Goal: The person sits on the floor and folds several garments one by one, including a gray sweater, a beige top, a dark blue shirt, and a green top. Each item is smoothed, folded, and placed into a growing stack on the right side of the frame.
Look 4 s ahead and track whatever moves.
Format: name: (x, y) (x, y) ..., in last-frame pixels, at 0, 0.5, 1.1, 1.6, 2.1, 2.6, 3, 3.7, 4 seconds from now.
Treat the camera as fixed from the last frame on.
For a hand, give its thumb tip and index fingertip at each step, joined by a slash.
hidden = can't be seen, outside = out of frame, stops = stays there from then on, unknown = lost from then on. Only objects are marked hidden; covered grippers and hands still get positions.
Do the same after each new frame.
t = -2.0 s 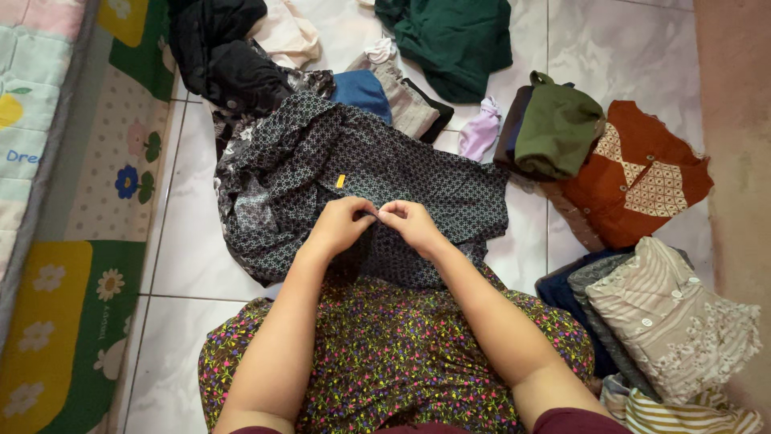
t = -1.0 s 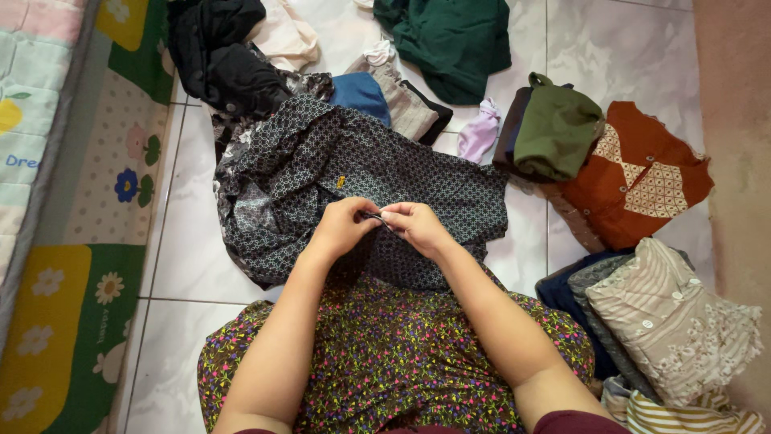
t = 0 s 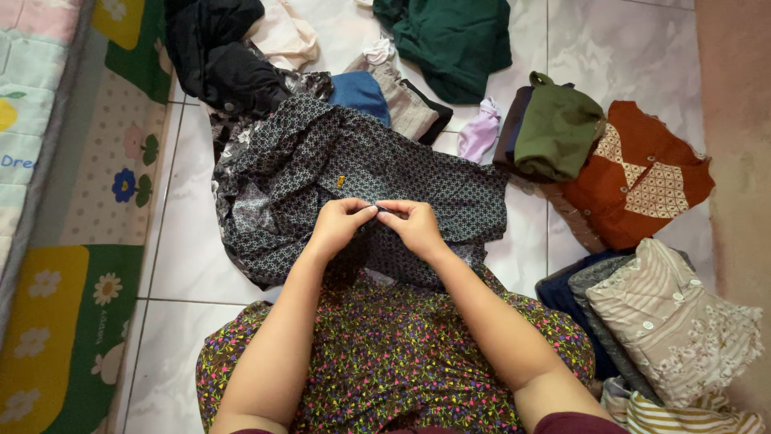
left hand: (373, 211)/(372, 211) (370, 210)/(372, 214) (381, 212)/(378, 215) (370, 209)/(368, 211) (341, 194)/(341, 200) (342, 199)/(334, 196) (370, 212)/(370, 219) (358, 233)/(352, 217) (357, 228)/(353, 218)
right hand: (380, 216)/(379, 204) (383, 217)/(380, 212) (390, 210)/(387, 211) (390, 216)/(384, 213) (388, 224)/(383, 215) (388, 210)/(390, 204) (379, 228)/(374, 221) (375, 234)/(377, 224) (374, 226)/(375, 222)

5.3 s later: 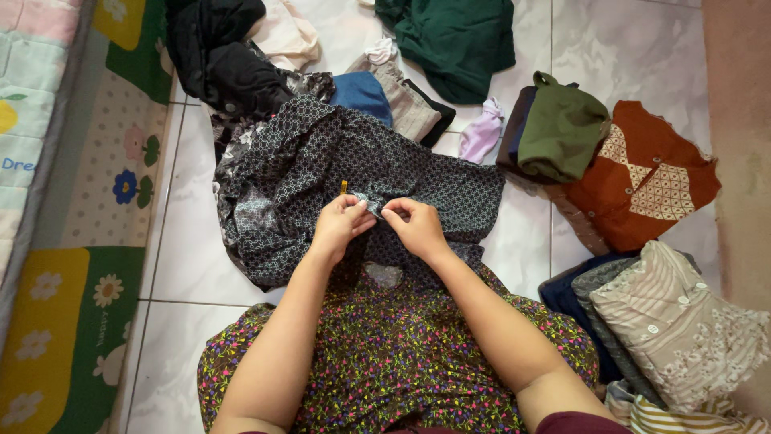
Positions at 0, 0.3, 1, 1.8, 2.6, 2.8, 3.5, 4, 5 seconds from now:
left hand: (362, 201)/(363, 204) (363, 201)/(363, 203) (361, 200)/(363, 202) (373, 207)/(361, 202) (348, 193)/(347, 183) (347, 193)/(346, 182) (339, 192)/(335, 182) (350, 196)/(347, 188) (335, 221)/(302, 226)
right hand: (385, 212)/(386, 210) (385, 213)/(387, 211) (389, 207)/(389, 206) (383, 217)/(383, 204) (407, 225)/(402, 210) (401, 231)/(399, 212) (405, 210)/(407, 203) (399, 209)/(399, 204) (465, 210)/(471, 196)

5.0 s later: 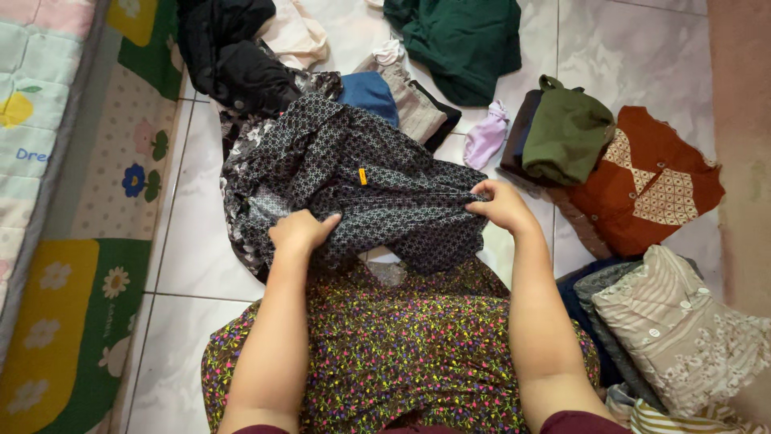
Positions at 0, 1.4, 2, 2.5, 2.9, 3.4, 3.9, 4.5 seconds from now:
left hand: (338, 218)/(305, 222) (279, 178)/(281, 167) (374, 212)/(369, 203) (379, 215)/(376, 211) (376, 207)/(376, 199) (381, 210)/(374, 199) (381, 209)/(375, 206) (384, 201)/(379, 201)
right hand: (468, 210)/(474, 196) (461, 203)/(454, 187) (392, 225)/(387, 201) (387, 214)/(388, 209) (387, 220)/(389, 214) (386, 225)/(386, 219) (385, 229)/(384, 224) (394, 209)/(396, 202)

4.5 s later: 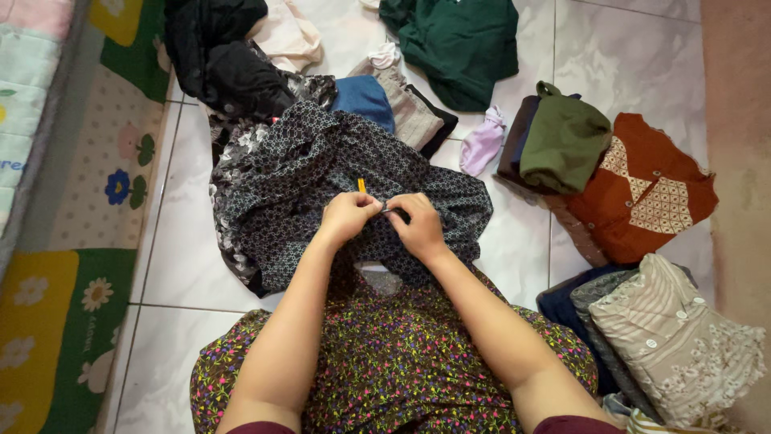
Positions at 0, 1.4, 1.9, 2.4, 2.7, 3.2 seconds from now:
black patterned shirt: (361, 190) (362, 189) (363, 190) (370, 205) (371, 213) (360, 226)
left hand: (378, 206)/(373, 206) (381, 207)/(378, 204) (383, 213)/(382, 216) (344, 185)/(327, 167) (315, 192)/(305, 184) (262, 166)/(269, 154)
right hand: (388, 214)/(390, 207) (392, 207)/(393, 202) (395, 210)/(398, 206) (355, 277)/(356, 271) (360, 255)/(360, 251) (450, 214)/(452, 200)

